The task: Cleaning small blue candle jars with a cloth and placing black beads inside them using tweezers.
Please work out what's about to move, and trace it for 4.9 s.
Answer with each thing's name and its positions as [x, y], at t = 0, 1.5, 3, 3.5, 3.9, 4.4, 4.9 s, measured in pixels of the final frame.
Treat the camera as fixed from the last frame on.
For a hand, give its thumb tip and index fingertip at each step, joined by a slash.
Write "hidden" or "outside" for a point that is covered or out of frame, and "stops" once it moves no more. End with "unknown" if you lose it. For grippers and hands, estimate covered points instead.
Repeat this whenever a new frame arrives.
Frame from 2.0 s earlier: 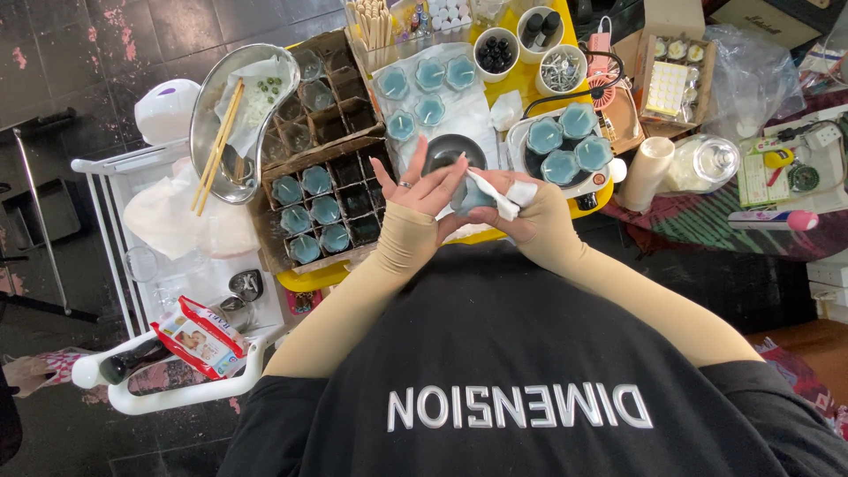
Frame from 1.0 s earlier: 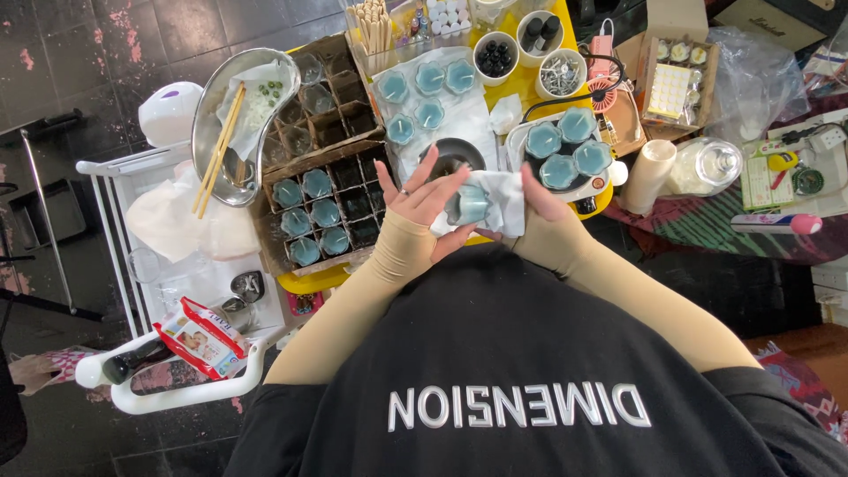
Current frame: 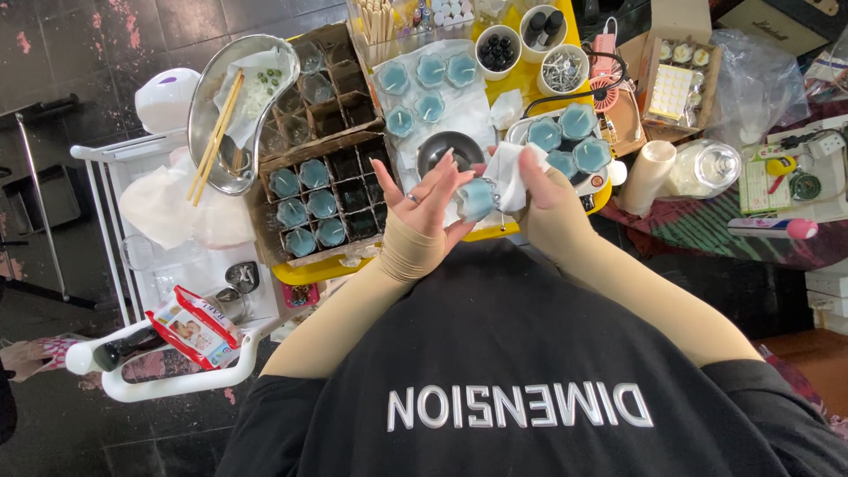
blue candle jar: [476, 199] [481, 181] [465, 202] [451, 198] [442, 195] [418, 210] [434, 231]
white wiping cloth: [507, 176] [510, 172] [522, 168] [516, 177] [497, 192] [430, 205] [467, 196]
left hand: [471, 219]/[451, 165] [475, 208]/[455, 147] [459, 226]/[461, 186] [447, 219]/[447, 183] [433, 205]/[440, 189] [405, 202]/[431, 221] [416, 254]/[438, 223]
right hand: [525, 154]/[490, 155] [487, 188]/[482, 148] [546, 163]/[497, 169] [497, 179]/[517, 165] [494, 187]/[493, 182] [438, 218]/[431, 184] [480, 190]/[459, 188]

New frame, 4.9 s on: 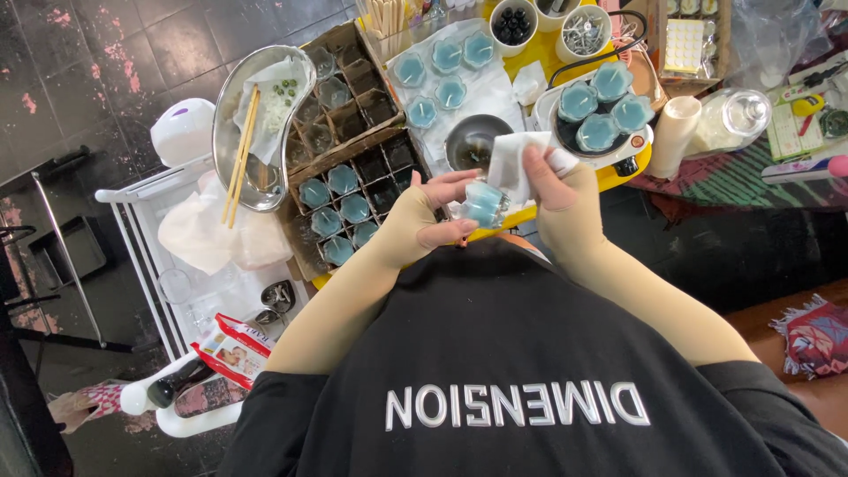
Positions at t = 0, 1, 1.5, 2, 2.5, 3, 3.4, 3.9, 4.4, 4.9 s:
blue candle jar: [484, 204] [488, 175] [517, 170] [517, 160] [512, 160] [481, 91] [486, 81] [492, 68] stops
white wiping cloth: [514, 162] [547, 135] [541, 157] [555, 122] [573, 183] [599, 125] [614, 120] [608, 129] [559, 124] [520, 160]
left hand: [472, 230]/[487, 196] [462, 179]/[498, 191] [502, 173]/[527, 186] [507, 159]/[528, 175] [493, 163]/[521, 153] [498, 105]/[468, 91] [492, 99]/[460, 83] [510, 59]/[491, 32] [436, 126]/[500, 97] [407, 153]/[485, 145]
right hand: [528, 152]/[504, 156] [559, 122]/[533, 133] [549, 167]/[532, 147] [566, 127]/[546, 123] [554, 183]/[533, 188] [615, 113]/[580, 113] [631, 131]/[594, 110] [621, 119]/[588, 121] [587, 135]/[566, 113] [528, 171]/[518, 152]

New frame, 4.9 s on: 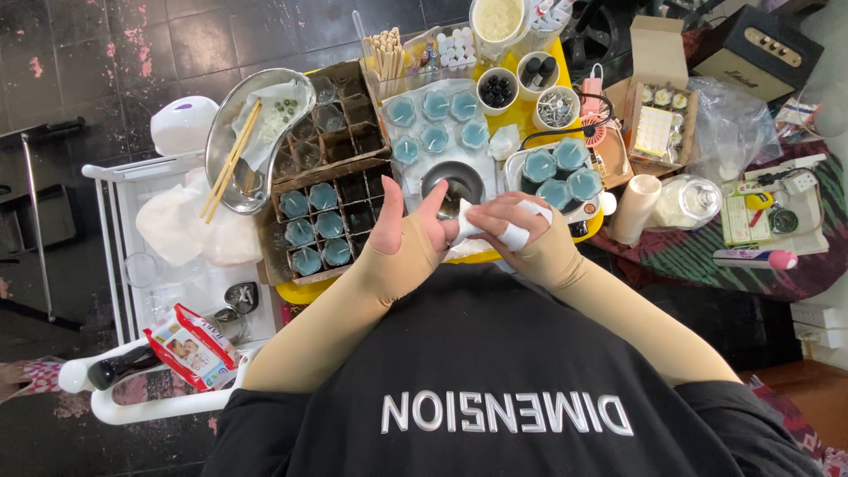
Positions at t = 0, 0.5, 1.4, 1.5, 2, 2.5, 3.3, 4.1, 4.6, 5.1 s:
white wiping cloth: [474, 223] [509, 196] [467, 229] [468, 233] [481, 238] [471, 224] [465, 184] [506, 126] [497, 92] [528, 114]
left hand: [375, 194]/[448, 202] [343, 191]/[436, 177] [400, 193]/[491, 219] [396, 193]/[478, 228] [470, 235]/[469, 224] [448, 220]/[452, 197] [444, 203]/[471, 178] [513, 124]/[506, 113] [501, 123]/[498, 120] [489, 118]/[512, 103]
right hand: [480, 234]/[472, 216] [514, 187]/[506, 178] [473, 235]/[465, 206] [473, 239]/[467, 216] [473, 246]/[466, 200] [516, 222]/[501, 188] [475, 223]/[459, 194] [570, 237]/[561, 226] [591, 241]/[582, 236] [519, 266]/[501, 253]

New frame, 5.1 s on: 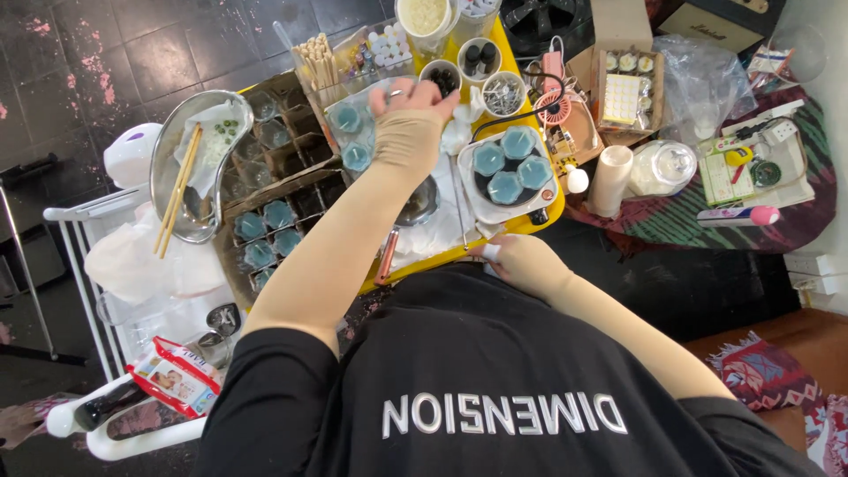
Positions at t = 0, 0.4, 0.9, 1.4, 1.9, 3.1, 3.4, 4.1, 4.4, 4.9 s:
white wiping cloth: [472, 106] [472, 106] [472, 106] [472, 106] [472, 106] [472, 122] stops
long thin metal tool: [457, 203] [457, 203] [430, 209] [459, 231] [593, 195] [660, 166] [657, 171] [671, 161] [610, 147] [544, 145]
left hand: [433, 119]/[455, 99] [369, 214]/[366, 189] [350, 240]/[350, 220] [365, 233]/[369, 213] [459, 142]/[465, 131] [464, 139]/[466, 136] [461, 142]/[467, 146] [443, 156]/[460, 136] [473, 201]/[472, 160] [484, 188]/[484, 146]
right hand: [489, 262]/[470, 252] [477, 251]/[467, 245] [455, 254]/[447, 248] [509, 234]/[510, 236] [632, 204]/[647, 202] [718, 175]/[718, 177] [711, 183]/[712, 185] [720, 168]/[716, 165] [642, 153]/[642, 146] [541, 145]/[543, 142]

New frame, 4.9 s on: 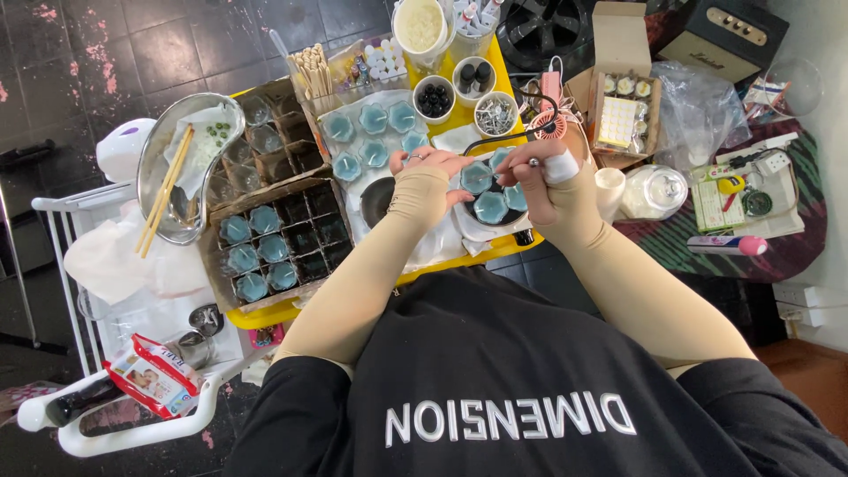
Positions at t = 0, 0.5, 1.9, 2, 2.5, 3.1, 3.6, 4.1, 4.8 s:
long thin metal tool: [510, 168] [484, 184] [513, 181] [505, 188] [427, 242] [402, 219] [406, 222] [416, 233] [417, 251]
blue candle jar: [476, 178] [474, 178] [469, 179] [460, 184] [420, 207] [402, 235] [401, 236] stops
left hand: [468, 200]/[470, 159] [467, 198]/[472, 156] [460, 207]/[470, 169] [457, 212]/[463, 170] [422, 234]/[413, 195] [408, 262]/[400, 222] [408, 260]/[397, 222] [413, 252]/[393, 215] [413, 253]/[391, 217]
right hand: [518, 164]/[521, 162] [487, 185]/[490, 180] [549, 178]/[549, 178] [542, 189]/[542, 184] [457, 252]/[444, 253] [419, 211]/[417, 208] [430, 212]/[432, 209] [433, 236]/[432, 234] [458, 254]/[448, 260]

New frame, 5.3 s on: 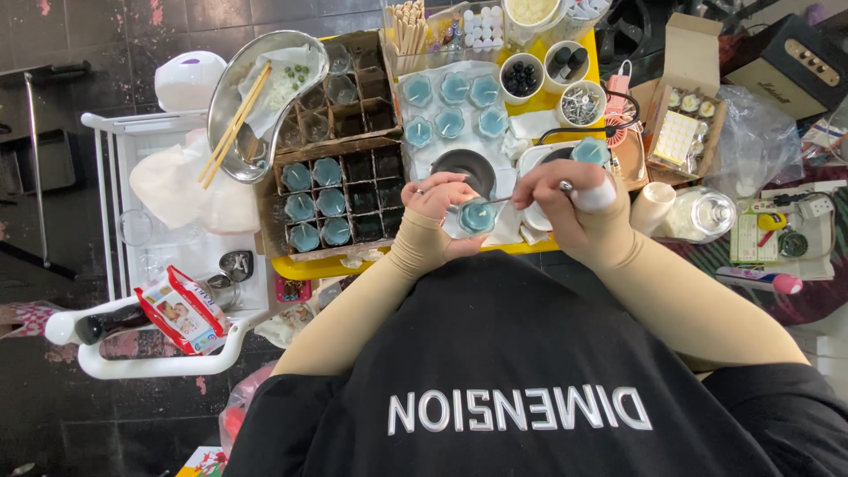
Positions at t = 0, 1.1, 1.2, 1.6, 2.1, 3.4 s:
long thin metal tool: [514, 197] [512, 197] [515, 198] [519, 176] [533, 169] [549, 147]
blue candle jar: [477, 216] [467, 205] [466, 204] [460, 192] [472, 189] [466, 166]
left hand: [480, 239]/[472, 205] [477, 222]/[462, 193] [475, 223]/[460, 193] [455, 216]/[451, 171] [455, 201]/[444, 167] [462, 196]/[457, 139]
right hand: [538, 189]/[547, 182] [533, 187]/[541, 182] [537, 188]/[546, 182] [545, 176]/[551, 170] [579, 160]/[569, 161] [621, 135]/[598, 142]

